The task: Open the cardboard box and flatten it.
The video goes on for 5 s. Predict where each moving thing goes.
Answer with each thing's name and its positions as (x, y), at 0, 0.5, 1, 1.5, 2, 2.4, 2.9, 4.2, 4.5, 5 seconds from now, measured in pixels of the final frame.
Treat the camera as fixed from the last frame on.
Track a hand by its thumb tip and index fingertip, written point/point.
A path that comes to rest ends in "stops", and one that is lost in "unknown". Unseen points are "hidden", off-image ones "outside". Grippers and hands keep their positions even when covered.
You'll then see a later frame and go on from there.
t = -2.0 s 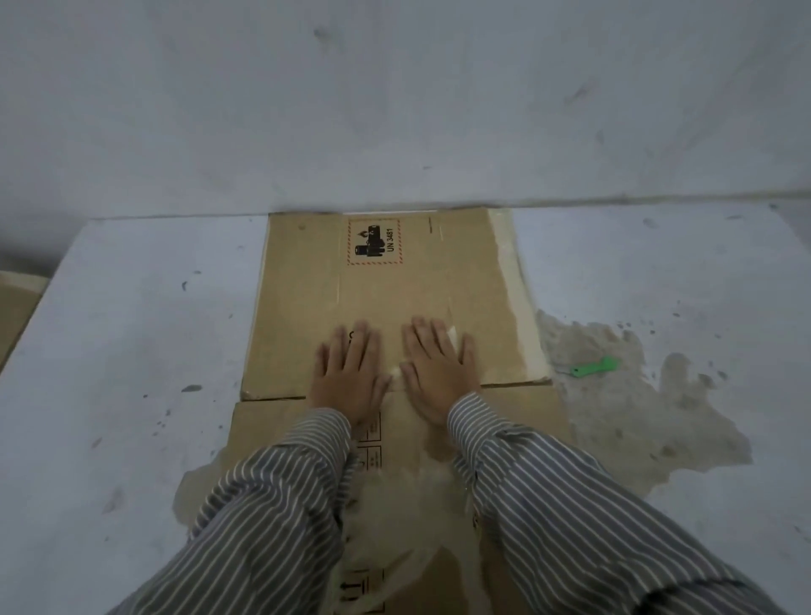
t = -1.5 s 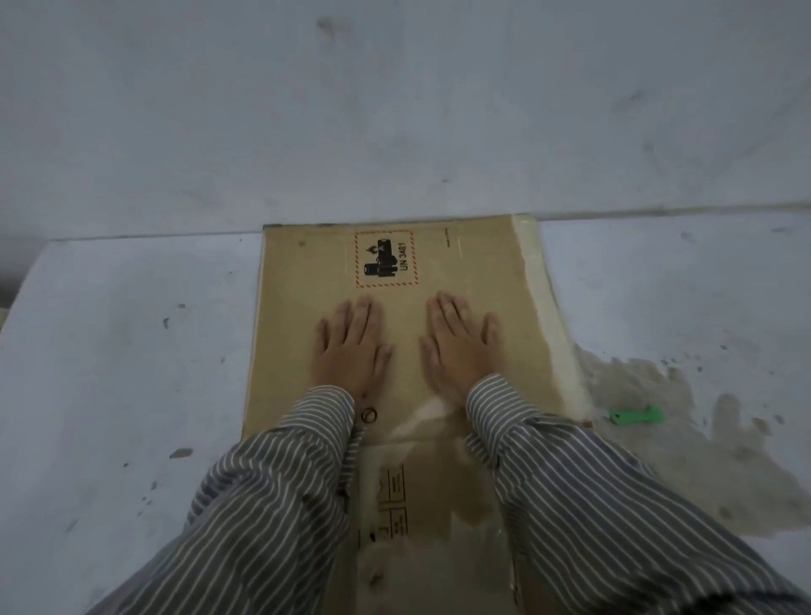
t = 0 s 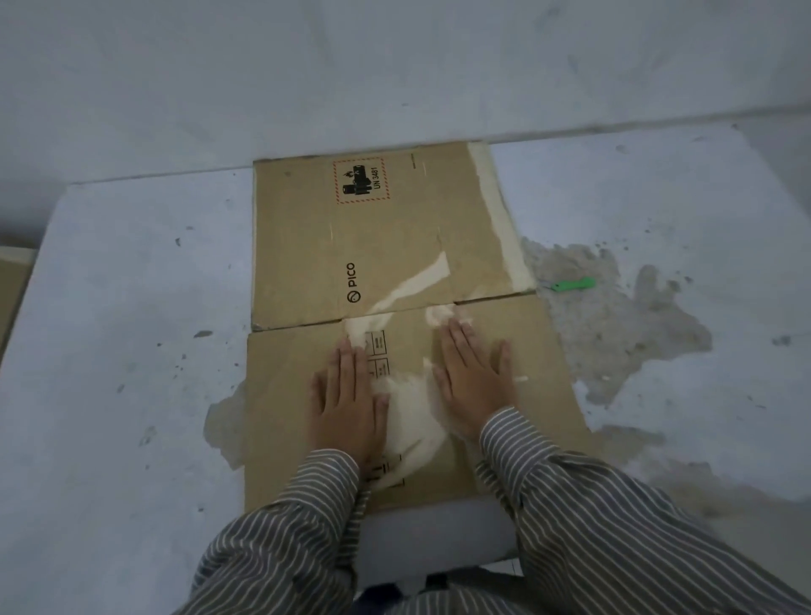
flattened PICO cardboard box: (399, 312) (399, 305) (398, 308) (400, 299) (493, 273) (653, 278) (690, 287) (647, 287) (643, 277) (643, 277)
left hand: (381, 393)/(351, 342) (354, 386)/(309, 356) (305, 359)/(244, 330) (253, 344)/(234, 305) (356, 319)/(340, 271) (605, 326)/(576, 273) (673, 322)/(645, 283) (743, 363)/(708, 317) (698, 347)/(658, 302) (375, 520)/(301, 484)
right hand: (436, 356)/(444, 317) (477, 370)/(494, 328) (511, 341)/(561, 311) (541, 328)/(564, 289) (701, 328)/(739, 284) outside outside (810, 348)/(805, 305) (760, 335)/(745, 283) (454, 441)/(429, 370)

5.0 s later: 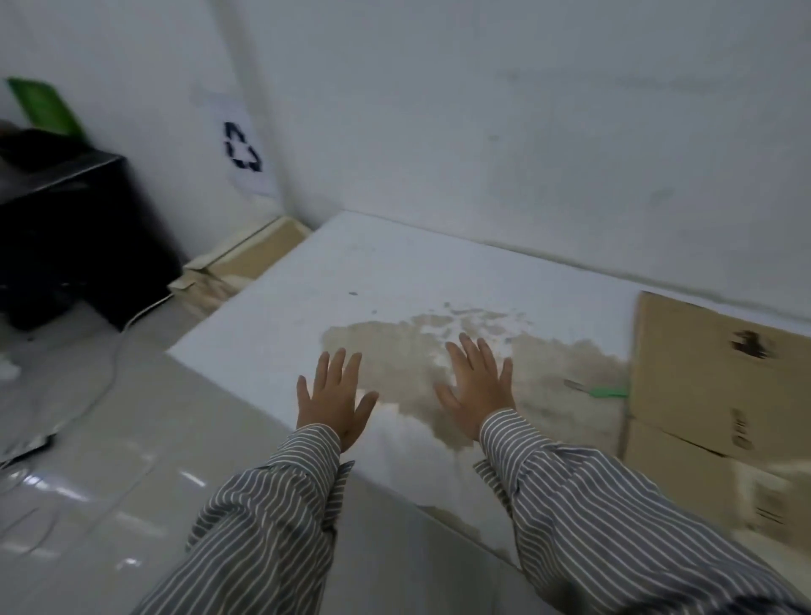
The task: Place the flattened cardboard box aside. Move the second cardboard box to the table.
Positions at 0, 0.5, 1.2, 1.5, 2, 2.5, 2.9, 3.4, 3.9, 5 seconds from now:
taped cardboard box with torn flaps: (251, 257) (251, 257) (251, 257) (251, 257) (256, 253) (235, 232) (205, 178) (241, 174) (351, 226) (436, 244)
left hand: (372, 385)/(354, 346) (177, 320)/(160, 297) (157, 243)/(159, 226) (196, 241)/(201, 228) (231, 253)/(233, 239) (213, 232)/(219, 217) (185, 175)/(192, 159) (223, 169)/(233, 146) (329, 217)/(344, 192) (456, 260)/(474, 236)
right hand: (436, 377)/(448, 337) (215, 306)/(227, 278) (186, 246)/(208, 233) (222, 249)/(246, 237) (256, 260)/(285, 254) (235, 235)/(263, 230) (206, 183)/(237, 175) (241, 186)/(276, 168) (353, 242)/(402, 225) (486, 253)/(525, 234)

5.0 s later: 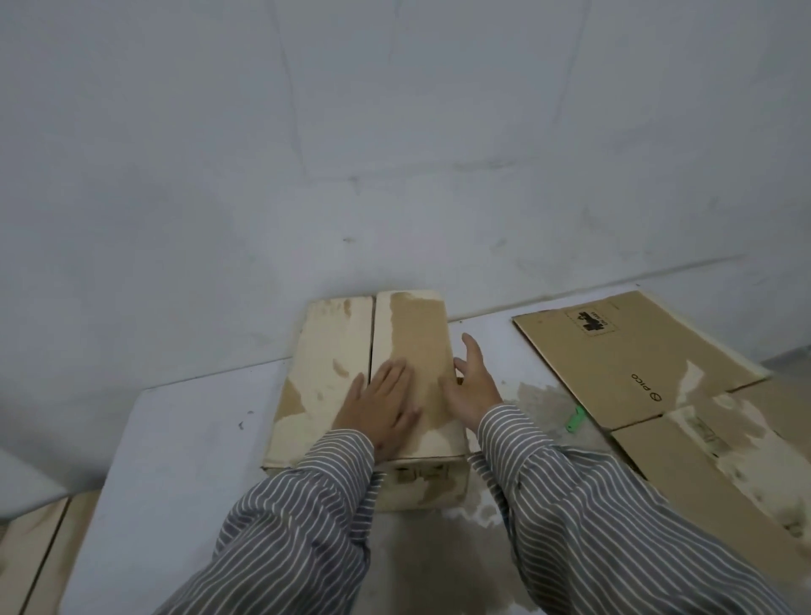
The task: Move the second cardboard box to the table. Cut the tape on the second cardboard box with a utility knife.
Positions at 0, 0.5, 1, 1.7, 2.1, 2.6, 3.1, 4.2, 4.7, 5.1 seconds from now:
taped cardboard box with torn flaps: (371, 393) (352, 393) (261, 380) (323, 379) (341, 386) (323, 396) (322, 390) (322, 390) (324, 386) (328, 397)
green utility knife: (577, 418) (577, 418) (577, 418) (577, 418) (577, 418) (577, 418) hidden (531, 401) (404, 335) (391, 347)
left hand: (417, 402)/(408, 360) (406, 407)/(405, 366) (247, 354)/(247, 310) (285, 383)/(283, 346) (286, 380)/(279, 337) (306, 406)/(297, 372) (417, 366)/(399, 337) (460, 365)/(443, 337) (354, 346)/(330, 320) (313, 389)/(279, 367)
right hand: (446, 376)/(462, 335) (439, 390)/(414, 405) (280, 360)/(280, 327) (356, 316)/(365, 303) (345, 385)/(363, 358) (367, 392)/(380, 365) (566, 422)/(552, 402) (548, 401)/(543, 403) (408, 333)/(405, 340) (398, 350)/(398, 353)

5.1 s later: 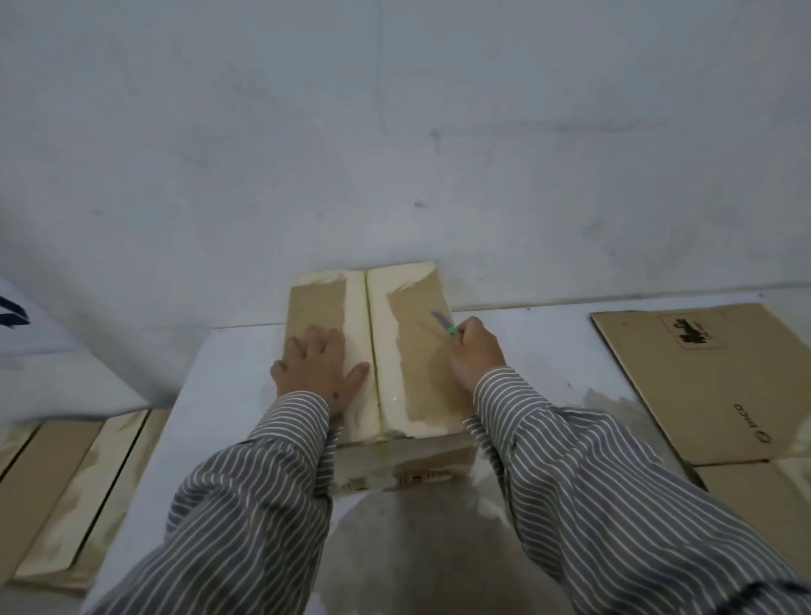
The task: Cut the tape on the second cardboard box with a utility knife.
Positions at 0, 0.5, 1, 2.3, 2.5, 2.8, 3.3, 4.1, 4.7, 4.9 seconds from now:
taped cardboard box with torn flaps: (378, 370) (386, 406) (386, 397) (385, 407) (387, 410) (385, 402) (384, 407) (394, 410) (390, 414) (391, 418)
green utility knife: (450, 328) (427, 347) (373, 288) (355, 293) (358, 302) (365, 332) (371, 375) (404, 497) (416, 522) (431, 516)
left hand: (364, 360)/(333, 331) (368, 388)/(348, 350) (367, 314)/(356, 281) (368, 319)/(358, 288) (368, 320)/(357, 288) (367, 323)/(356, 291) (372, 381)/(358, 342) (367, 381)/(355, 345) (379, 443)/(363, 397) (371, 444)/(362, 398)
right hand: (457, 333)/(457, 336) (445, 341)/(446, 350) (398, 295)/(401, 297) (387, 303)/(382, 304) (388, 309)/(384, 310) (391, 336)/(385, 337) (394, 368)/(391, 371) (415, 467)/(411, 473) (430, 482)/(421, 490) (432, 468)/(419, 464)

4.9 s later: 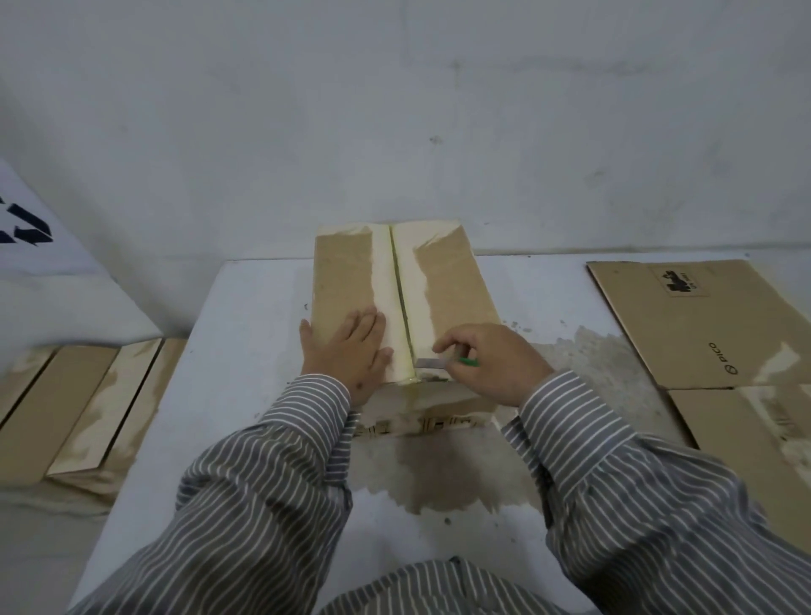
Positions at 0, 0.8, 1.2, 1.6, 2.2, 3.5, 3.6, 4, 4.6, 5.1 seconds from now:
taped cardboard box with torn flaps: (405, 322) (404, 324) (405, 325) (405, 323) (397, 328) (370, 328) stops
green utility knife: (450, 361) (408, 376) (446, 372) (472, 327) (498, 283) (511, 297) (510, 294) (491, 289) (507, 303) (519, 326)
left hand: (387, 344)/(378, 308) (383, 343)/(378, 307) (383, 344)/(378, 307) (383, 342)/(377, 306) (436, 330)/(394, 296) (473, 315)/(446, 272) (476, 316)/(452, 274) stops
right hand: (443, 355)/(431, 355) (410, 363)/(414, 375) (440, 352)/(441, 355) (465, 321)/(471, 328) (499, 274)/(503, 294) (508, 293)/(514, 306) (512, 289)/(520, 301) (488, 286)/(493, 296) (493, 296)/(493, 298) (504, 321)/(504, 323)

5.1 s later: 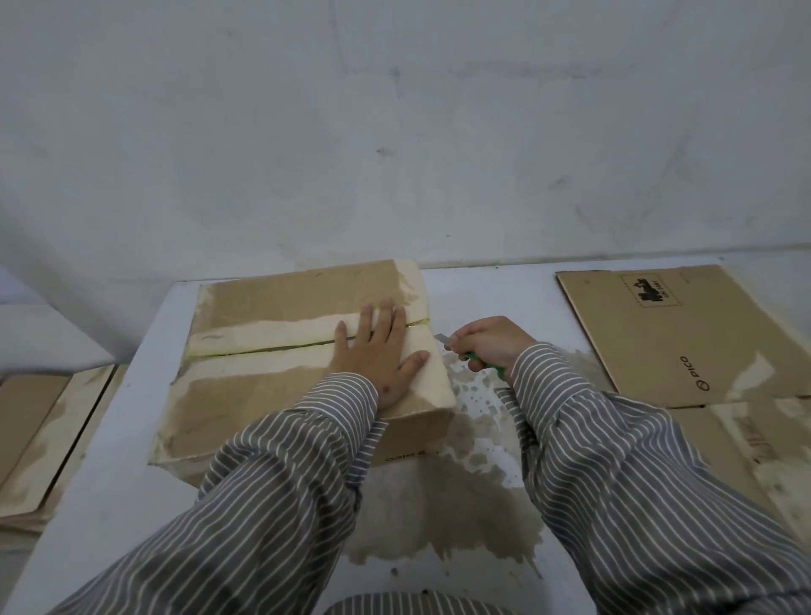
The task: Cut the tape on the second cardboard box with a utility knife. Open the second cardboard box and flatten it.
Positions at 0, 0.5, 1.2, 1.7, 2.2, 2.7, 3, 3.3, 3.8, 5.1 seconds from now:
taped cardboard box with torn flaps: (304, 365) (303, 365) (304, 366) (305, 366) (310, 353) (325, 353) (342, 357) (340, 357) (341, 362) (361, 351)
green utility knife: (466, 354) (438, 314) (440, 329) (498, 394) hidden hidden hidden hidden hidden hidden
left hand: (422, 348)/(398, 303) (420, 347)/(396, 301) (422, 349)/(398, 301) (452, 355)/(399, 302) (441, 392)/(408, 310) (346, 412)/(323, 328) (340, 399)/(312, 343) (333, 397)/(313, 345) (344, 436)/(314, 341) (303, 396)/(287, 321)
right hand: (452, 348)/(450, 351) (434, 307)/(443, 324) (436, 323)/(445, 337) (497, 388)/(507, 400) (481, 333)/(482, 317) (392, 367)/(396, 323) (372, 419)/(396, 376) (369, 391)/(386, 377) (425, 335)/(414, 316) (410, 357)/(419, 316)

